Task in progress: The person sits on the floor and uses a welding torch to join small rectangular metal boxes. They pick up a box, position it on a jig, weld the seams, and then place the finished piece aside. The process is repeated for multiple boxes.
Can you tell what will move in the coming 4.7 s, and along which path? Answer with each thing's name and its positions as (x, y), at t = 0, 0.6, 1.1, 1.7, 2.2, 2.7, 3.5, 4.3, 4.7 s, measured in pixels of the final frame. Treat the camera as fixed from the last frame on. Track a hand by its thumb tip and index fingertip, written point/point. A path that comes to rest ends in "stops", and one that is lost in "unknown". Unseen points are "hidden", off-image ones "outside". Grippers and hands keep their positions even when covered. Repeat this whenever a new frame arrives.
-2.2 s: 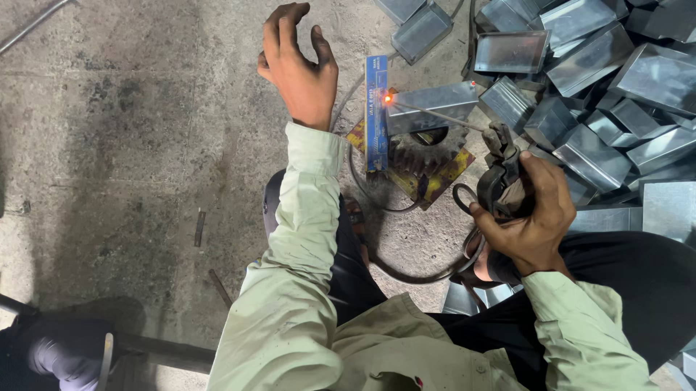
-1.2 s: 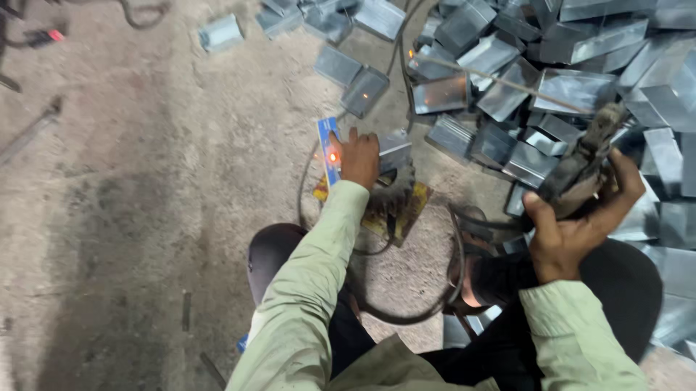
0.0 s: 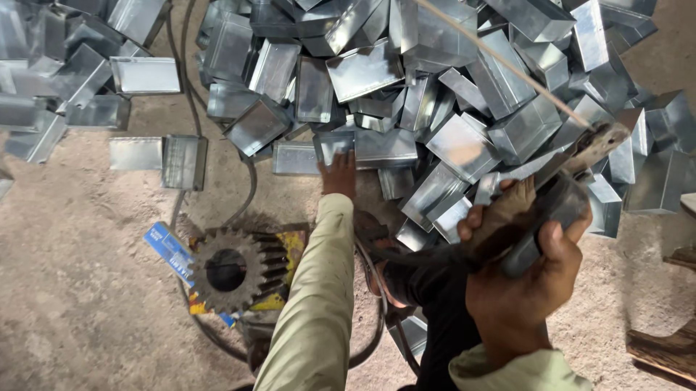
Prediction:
welding electrode holder with rod: (544, 201) (458, 218) (307, 339) outside outside outside outside outside outside
small sheet-metal box: (335, 146) (298, 239) (178, 335) outside outside outside stops
left hand: (349, 176)/(351, 152) (308, 227)/(307, 218) (144, 327)/(145, 316) (122, 342)/(96, 329) (81, 364)/(57, 356) (76, 371)/(53, 363) (66, 375)/(45, 369) outside outside
right hand: (555, 228)/(557, 190) (459, 241)/(480, 192) (285, 377)/(322, 298) outside/(262, 385) outside outside/(262, 386) outside/(288, 390) outside outside

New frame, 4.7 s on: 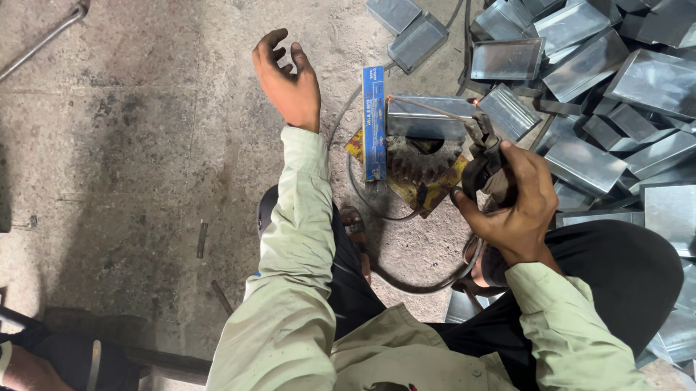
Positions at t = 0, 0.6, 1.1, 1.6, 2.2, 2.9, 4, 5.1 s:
welding electrode holder with rod: (486, 163) (482, 165) (535, 159) (618, 146) (607, 150) (555, 173) (555, 163) (449, 157)
small sheet-metal box: (428, 117) (428, 117) (428, 117) (423, 109) (405, 142) (408, 97) (407, 97) (407, 104)
left hand: (295, 49)/(283, 32) (295, 52)/(283, 35) (302, 55)/(293, 38) (407, 123)/(415, 104) (382, 125)/(389, 120) (398, 128)/(403, 106) (399, 131)/(406, 111) (414, 131)/(410, 133)
right hand: (460, 192)/(503, 144) (459, 190)/(502, 142) (496, 178)/(563, 138) (559, 178)/(656, 145) (552, 181)/(641, 145) (522, 198)/(583, 157) (520, 189)/(578, 148) (430, 188)/(465, 139)

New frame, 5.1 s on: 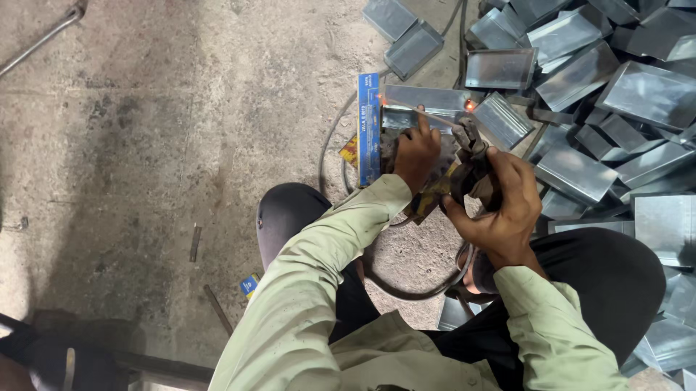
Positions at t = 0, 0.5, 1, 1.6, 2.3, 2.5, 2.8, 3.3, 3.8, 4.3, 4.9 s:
welding electrode holder with rod: (472, 165) (477, 168) (496, 174) (529, 175) outside outside outside outside outside outside outside
small sheet-metal box: (425, 109) (428, 106) (443, 103) (440, 115) (436, 140) (437, 98) hidden hidden hidden hidden hidden
small sheet-metal box: (500, 68) (500, 68) (500, 68) (500, 68) (500, 68) (500, 68) (500, 68) (500, 68) (500, 68) outside (531, 65)
left hand: (428, 136)/(423, 138) (430, 135)/(428, 128) (439, 160)/(433, 157) (443, 143)/(438, 138) (420, 129)/(423, 125) (409, 67)/(411, 61) outside (496, 178)/(505, 152) (518, 126)/(512, 106) (499, 61)/(496, 49) (494, 107)/(504, 104)
right hand: (449, 195)/(492, 148) (453, 193)/(496, 148) (469, 193)/(509, 154) (491, 196)/(558, 163) (651, 199)/outside (692, 217)/outside outside outside outside outside outside

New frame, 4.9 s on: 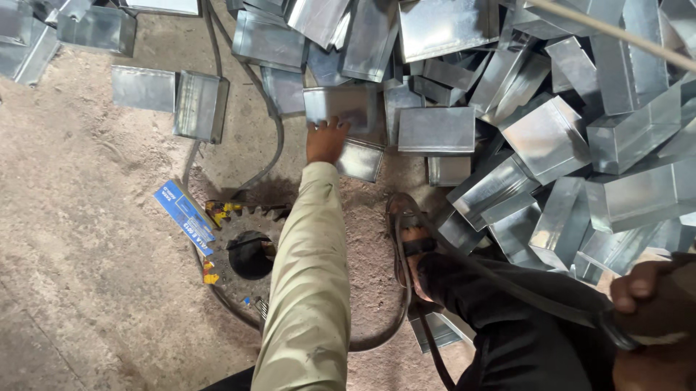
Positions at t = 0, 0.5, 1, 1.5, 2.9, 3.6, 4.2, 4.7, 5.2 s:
welding electrode holder with rod: (658, 310) (682, 334) outside outside outside outside outside outside outside
small sheet-metal box: (341, 111) (363, 141) (364, 144) (358, 134) stops
small sheet-metal box: (436, 130) (436, 130) (436, 130) (460, 121) (366, 165) stops
small sheet-metal box: (449, 171) (449, 171) (449, 171) (449, 171) (464, 136) (364, 161) (369, 174) (369, 174) (225, 217)
flat sheet-metal piece: (400, 105) (400, 105) (400, 105) (400, 105) (400, 105) (400, 105) (418, 97) (454, 152) hidden
left hand: (341, 135)/(348, 124) (379, 171)/(385, 169) (382, 172)/(390, 156) (458, 137)/(468, 116) (500, 153)/(491, 147) (399, 176)/(390, 165) (435, 149)/(437, 145) (444, 171)/(443, 138) (272, 301)/(249, 273)
right hand: outside/(658, 266) outside/(666, 292) outside/(688, 309) outside outside outside outside outside (683, 372)/outside

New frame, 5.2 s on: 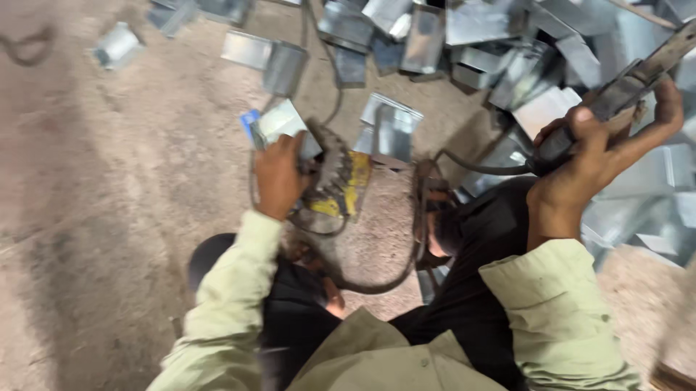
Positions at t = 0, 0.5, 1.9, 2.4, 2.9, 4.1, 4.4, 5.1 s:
welding electrode holder with rod: (598, 114) (432, 159) (437, 173) (428, 188) (431, 187) (427, 186) (427, 184) (398, 186)
small sheet-metal box: (285, 130) (308, 152) (308, 148) (309, 143) stops
left hand: (310, 172)/(300, 134) (325, 156)/(317, 121) (309, 161)/(303, 144) (313, 172)/(301, 144) (317, 167)/(309, 162) (316, 162)/(310, 162) (314, 163)/(309, 158) (319, 161)/(312, 164)
right hand: (578, 120)/(660, 90) (402, 178)/(447, 128) (417, 196)/(449, 149) (415, 212)/(436, 168) (414, 209)/(439, 166) (415, 210)/(434, 167) (411, 212)/(436, 169) (382, 212)/(407, 168)

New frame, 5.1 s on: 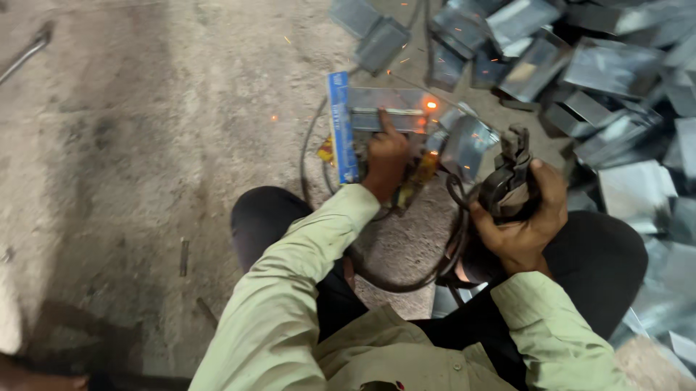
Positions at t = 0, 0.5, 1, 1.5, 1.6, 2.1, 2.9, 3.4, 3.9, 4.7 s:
welding electrode holder with rod: (511, 179) (434, 170) (434, 168) (453, 161) (457, 156) (506, 159) (521, 158) (513, 170) (492, 167) (492, 162)
small sheet-metal box: (388, 110) (389, 106) (392, 108) (406, 96) (410, 91) (401, 101) (373, 135) (369, 108) (368, 112) (363, 107)
left hand: (397, 133)/(388, 133) (394, 137)/(386, 133) (394, 137)/(386, 132) (408, 142)/(396, 134) (416, 137)/(403, 128) (404, 120)/(408, 102) (376, 160)/(378, 154) (359, 106)/(366, 92) (360, 120)/(363, 92) (320, 75)/(323, 50)
right hand: (475, 200)/(537, 164) (414, 195)/(446, 153) (413, 194)/(443, 150) (431, 183)/(470, 144) (437, 181)/(476, 140) (465, 179)/(532, 149) (481, 180)/(548, 149) (476, 183)/(539, 148) (463, 184)/(513, 145) (462, 184)/(512, 143)

